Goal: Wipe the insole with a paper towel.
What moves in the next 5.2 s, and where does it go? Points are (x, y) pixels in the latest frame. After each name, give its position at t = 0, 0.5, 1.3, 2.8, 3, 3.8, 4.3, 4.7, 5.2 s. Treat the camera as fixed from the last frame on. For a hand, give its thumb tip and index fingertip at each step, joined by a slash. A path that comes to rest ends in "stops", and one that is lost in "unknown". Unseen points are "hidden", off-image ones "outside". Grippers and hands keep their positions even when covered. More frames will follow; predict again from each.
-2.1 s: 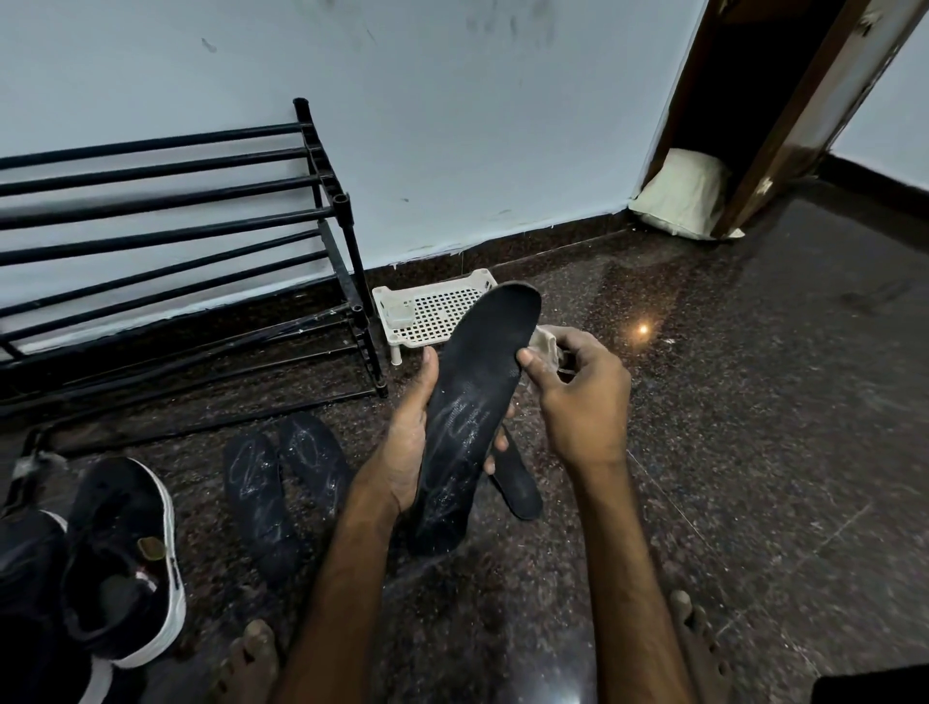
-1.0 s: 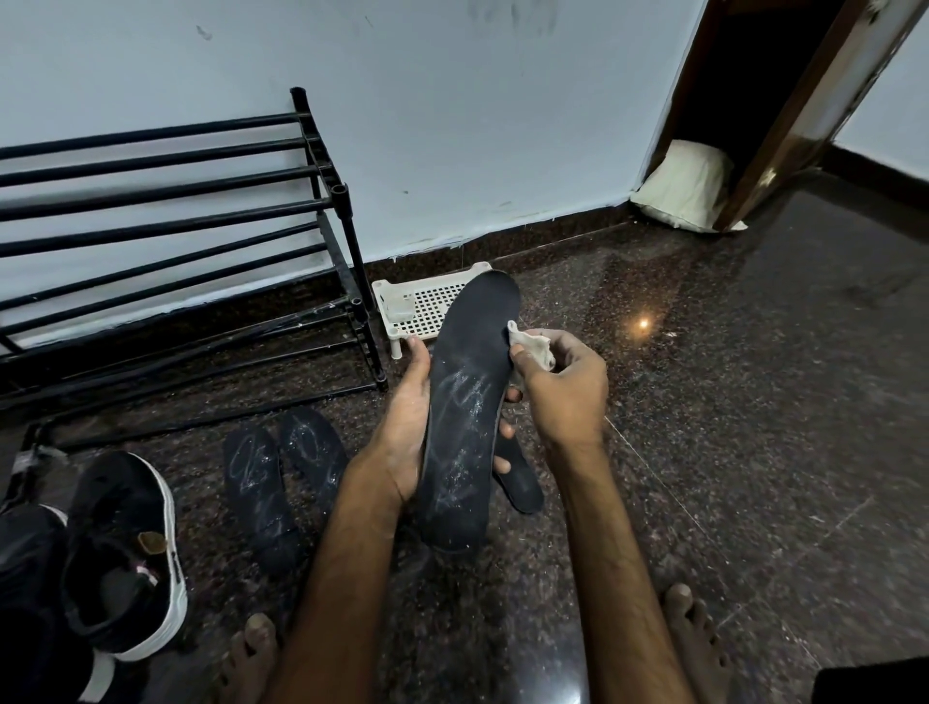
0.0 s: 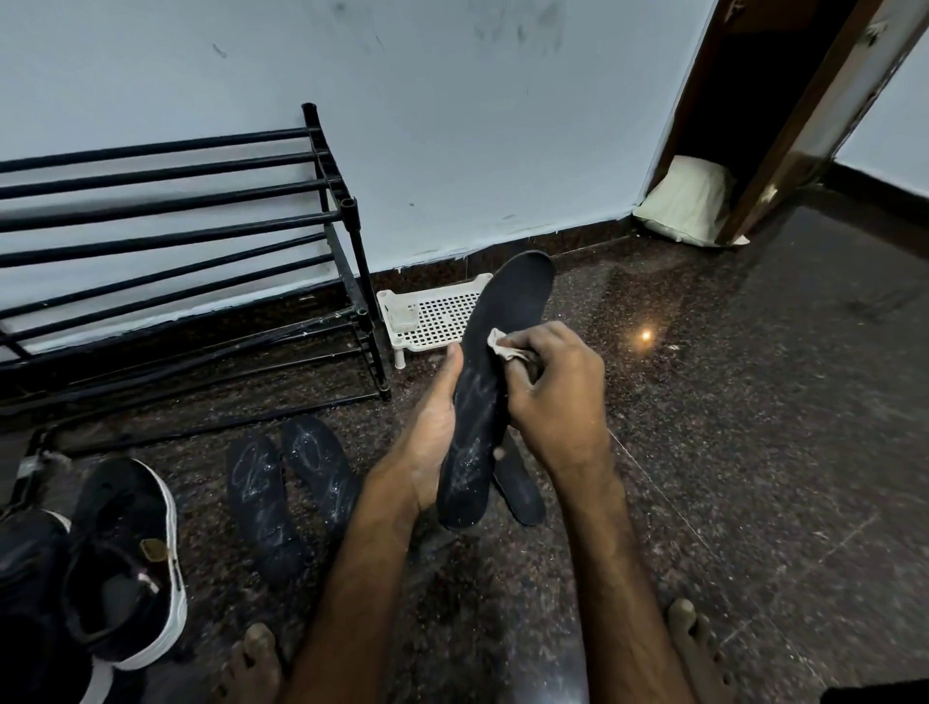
black insole: (482, 388) (470, 390) (481, 397) (483, 411) (491, 414) (491, 412) (480, 408) (479, 401) (489, 401)
white paper towel: (505, 347) (480, 364) (524, 350) (541, 348) (540, 305) (503, 333) (503, 381) (514, 372) (525, 322)
left hand: (458, 345)/(525, 361) (457, 341)/(523, 366) (462, 350)/(519, 383) (470, 363)/(542, 399) (477, 363)/(549, 401) (481, 359)/(545, 395) (467, 354)/(538, 387) (466, 345)/(536, 381) (477, 347)/(548, 389)
right hand: (512, 355)/(504, 340) (490, 370)/(480, 356) (529, 358)/(522, 339) (550, 354)/(539, 337) (545, 317)/(537, 293) (508, 338)/(497, 319) (506, 386)/(497, 377) (514, 373)/(506, 361) (526, 334)/(516, 312)

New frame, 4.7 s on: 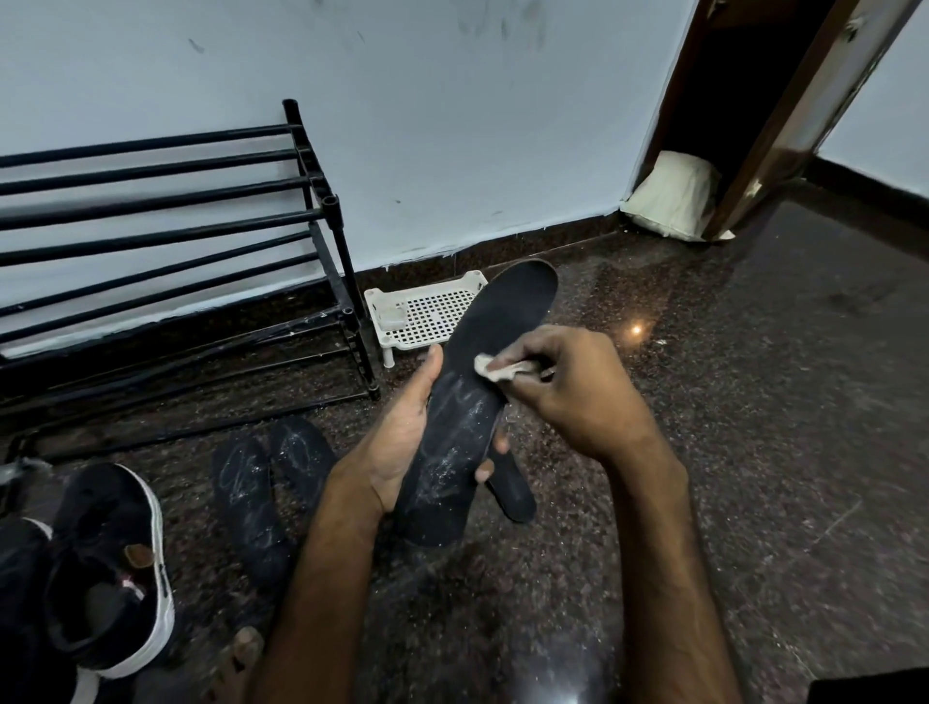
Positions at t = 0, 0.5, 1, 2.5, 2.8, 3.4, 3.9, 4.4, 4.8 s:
black insole: (464, 401) (474, 400) (466, 405) (476, 413) (479, 422) (465, 415) (462, 413) (467, 416) (471, 425)
white paper towel: (499, 370) (509, 321) (474, 374) (486, 342) (543, 315) (480, 358) (502, 382) (506, 359) (518, 357)
left hand: (450, 345)/(521, 379) (461, 346)/(534, 388) (459, 346)/(529, 379) (469, 355)/(538, 408) (473, 361)/(540, 412) (416, 343)/(526, 385) (422, 347)/(519, 389) (448, 351)/(526, 414) (453, 358)/(534, 419)
right hand: (499, 372)/(491, 360) (511, 333)/(501, 311) (485, 377)/(469, 366) (496, 348)/(480, 328) (543, 326)/(533, 302) (492, 364)/(475, 345) (503, 387)/(495, 379) (517, 366)/(503, 348) (516, 363)/(510, 349)

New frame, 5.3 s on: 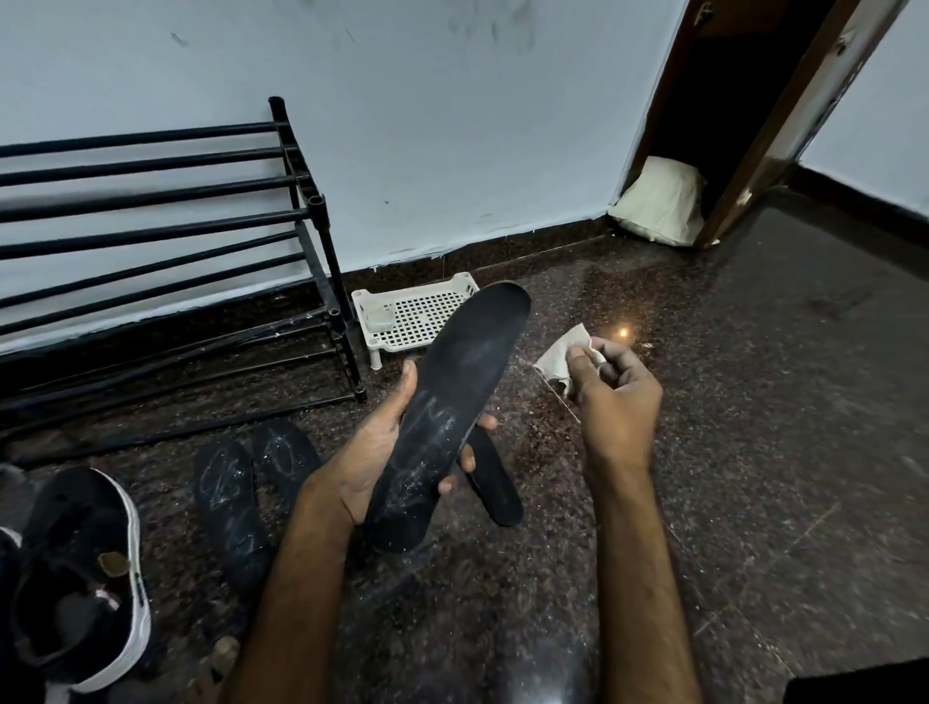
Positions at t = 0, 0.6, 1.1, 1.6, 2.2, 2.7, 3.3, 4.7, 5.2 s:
black insole: (441, 411) (444, 398) (441, 394) (443, 396) (438, 408) (454, 407) (453, 415) (456, 435) (446, 429)
white paper towel: (563, 357) (549, 381) (529, 360) (542, 369) (470, 373) (491, 339) (508, 361) (543, 355) (571, 390)
left hand: (424, 365)/(490, 414) (420, 360)/(484, 378) (419, 354)/(480, 372) (421, 353)/(481, 366) (426, 354)/(492, 384) (445, 354)/(504, 383) (443, 361)/(501, 400) (445, 375)/(507, 415) (434, 373)/(502, 408)
right hand: (574, 350)/(582, 342) (555, 338)/(572, 348) (544, 371)/(537, 347) (551, 346)/(562, 357) (465, 374)/(465, 367) (487, 348)/(489, 342) (512, 355)/(510, 343) (538, 360)/(548, 339) (561, 391)/(575, 380)

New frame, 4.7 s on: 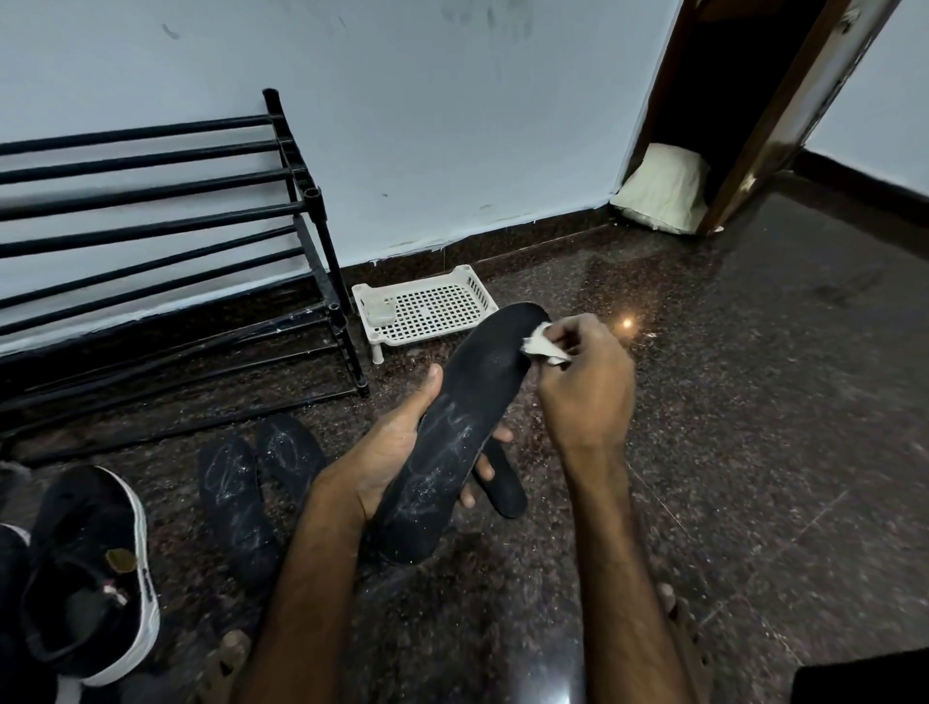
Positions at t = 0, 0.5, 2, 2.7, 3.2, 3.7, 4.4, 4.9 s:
black insole: (457, 428) (447, 422) (461, 424) (477, 433) (476, 430) (458, 437) (468, 444) (442, 421)
white paper towel: (544, 345) (574, 381) (538, 374) (518, 361) (529, 366) (585, 367) (581, 301) (530, 401)
left hand: (445, 367)/(509, 407) (434, 365)/(503, 400) (457, 367)/(500, 404) (481, 378)/(519, 433) (480, 372)/(511, 427) (443, 382)/(506, 414) (458, 389)/(503, 432) (419, 380)/(486, 395)
right hand: (540, 351)/(550, 330) (564, 382)/(577, 370) (517, 365)/(544, 372) (513, 351)/(527, 344) (517, 366)/(531, 355) (579, 367)/(577, 362) (577, 310)/(586, 296) (528, 399)/(531, 385)

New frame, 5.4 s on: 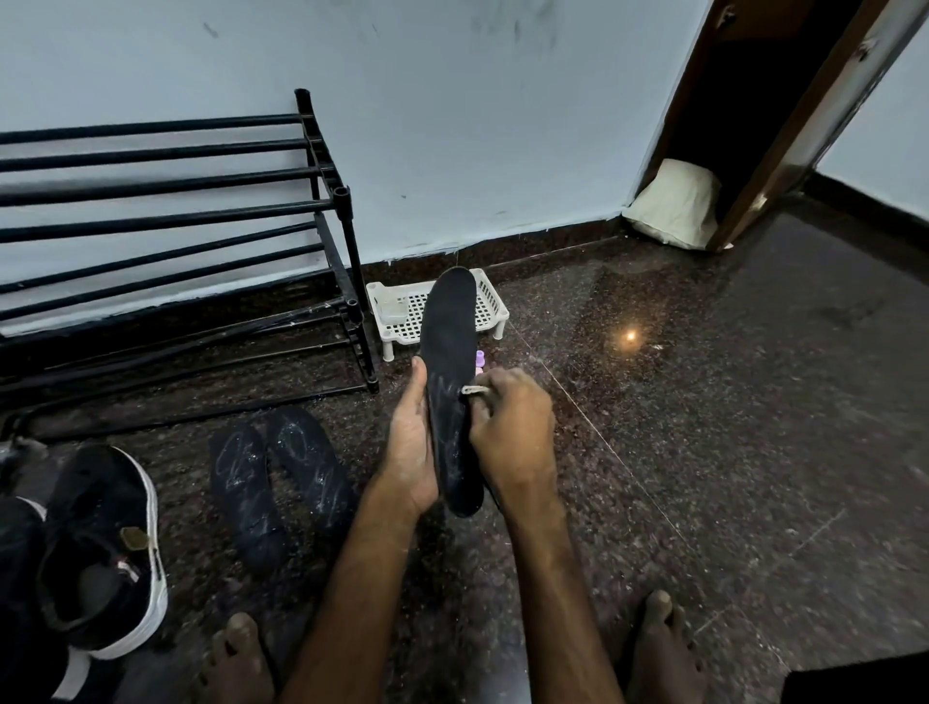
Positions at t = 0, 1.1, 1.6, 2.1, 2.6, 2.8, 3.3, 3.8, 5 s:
black insole: (450, 390) (456, 392) (453, 409) (469, 411) (461, 405) (468, 402) (464, 400) (474, 416) (416, 402)
white paper towel: (475, 390) (460, 371) (453, 399) (490, 376) (456, 391) (492, 373) (535, 362) (479, 347) (502, 425)
left hand: (429, 364)/(484, 374) (435, 365)/(484, 364) (436, 373)/(487, 378) (449, 376)/(506, 390) (419, 363)/(501, 377) (415, 361)/(497, 373) (399, 363)/(492, 370) (412, 366)/(501, 377) (377, 379)/(447, 366)
right hand: (478, 392)/(477, 375) (469, 375)/(457, 361) (460, 397)/(446, 390) (501, 380)/(488, 370) (456, 387)/(445, 374) (497, 376)/(488, 364) (531, 353)/(538, 339) (478, 345)/(490, 331) (497, 423)/(497, 423)

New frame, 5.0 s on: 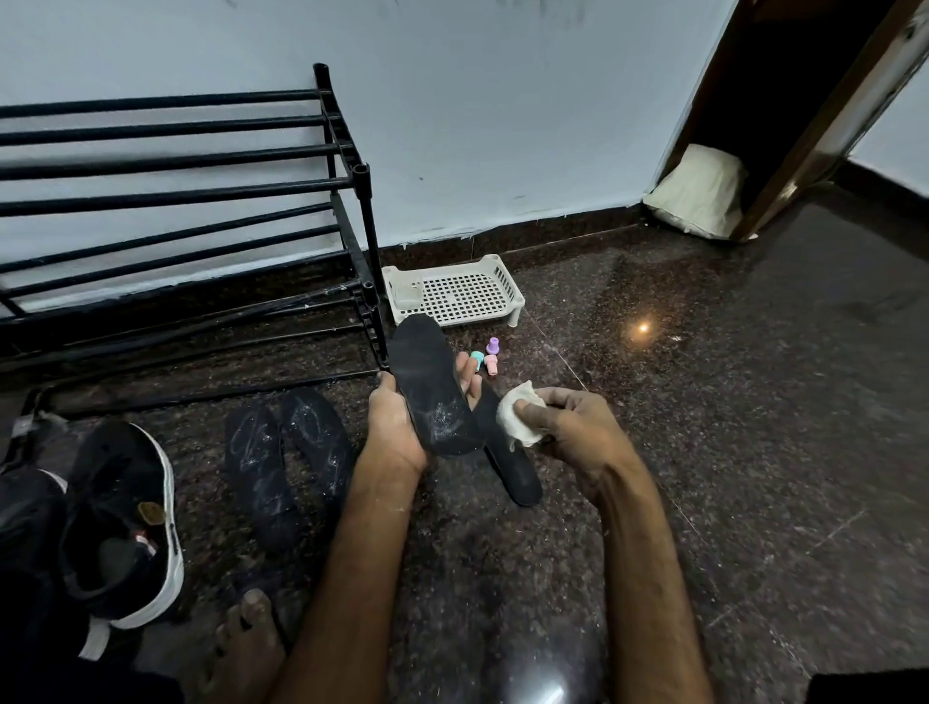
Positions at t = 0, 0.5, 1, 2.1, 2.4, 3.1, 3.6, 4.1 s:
black insole: (433, 386) (424, 366) (407, 353) (394, 334) (388, 330) (388, 333) (388, 323) (381, 320)
white paper towel: (520, 412) (497, 399) (447, 412) (451, 398) (451, 406) (457, 416) (448, 413) (512, 407)
left hand: (394, 362)/(464, 351) (374, 338)/(455, 329) (363, 337)/(444, 323) (353, 328)/(447, 295) (350, 331)/(426, 296) (349, 330)/(419, 297) (355, 326)/(426, 297) (342, 321)/(414, 290)
right hand: (515, 410)/(515, 409) (484, 402)/(488, 387) (445, 419)/(444, 421) (442, 403)/(443, 395) (446, 415)/(444, 417) (455, 418)/(452, 426) (441, 411)/(432, 416) (493, 407)/(492, 389)

